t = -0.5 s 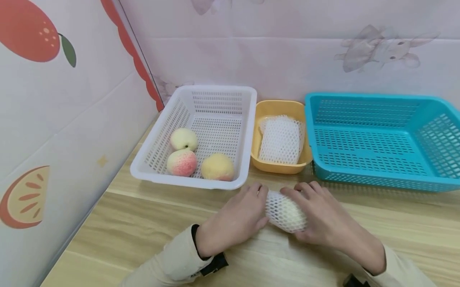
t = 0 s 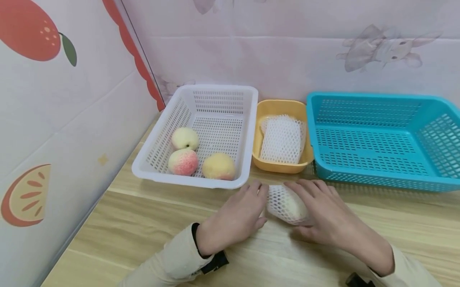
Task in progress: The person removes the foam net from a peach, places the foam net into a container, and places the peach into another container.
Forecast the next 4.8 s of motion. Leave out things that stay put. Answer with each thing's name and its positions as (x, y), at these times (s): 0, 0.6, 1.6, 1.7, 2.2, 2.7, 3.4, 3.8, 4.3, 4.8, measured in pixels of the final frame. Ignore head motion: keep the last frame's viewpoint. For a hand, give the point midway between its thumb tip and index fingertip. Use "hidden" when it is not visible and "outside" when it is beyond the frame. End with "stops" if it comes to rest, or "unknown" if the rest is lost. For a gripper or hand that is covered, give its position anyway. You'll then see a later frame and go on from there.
pale yellow peach: (292, 205) (295, 198) (297, 198) (297, 198) (290, 210) (293, 203) (303, 180) (302, 180) (291, 181) (274, 172)
white foam net: (287, 204) (296, 197) (296, 198) (296, 198) (284, 209) (286, 202) (299, 179) (299, 180) (296, 182) (294, 176)
left hand: (263, 203) (268, 197) (262, 157) (262, 159) (263, 168) (262, 164) (274, 171) (282, 182) (280, 183) (270, 174)
right hand: (285, 206) (295, 181) (299, 168) (294, 173) (280, 207) (286, 201) (294, 178) (294, 177) (291, 181) (299, 173)

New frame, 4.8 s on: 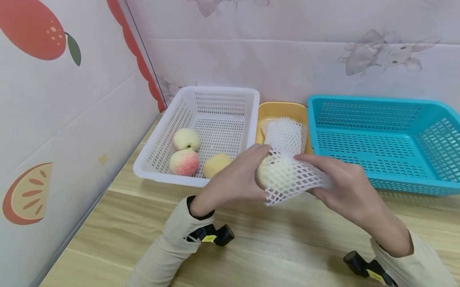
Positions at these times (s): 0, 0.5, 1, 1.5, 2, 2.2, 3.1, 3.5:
pale yellow peach: (275, 174) (252, 157) (241, 149) (235, 145) (224, 140) (225, 140) (223, 140) hidden
white foam net: (295, 178) (300, 164) (299, 129) (271, 140) (278, 137) (279, 136) (279, 135) hidden
left hand: (271, 176) (256, 160) (245, 150) (240, 147) (229, 141) (229, 141) (225, 141) unknown
right hand: (299, 174) (314, 159) (306, 138) (277, 144) (261, 153) stops

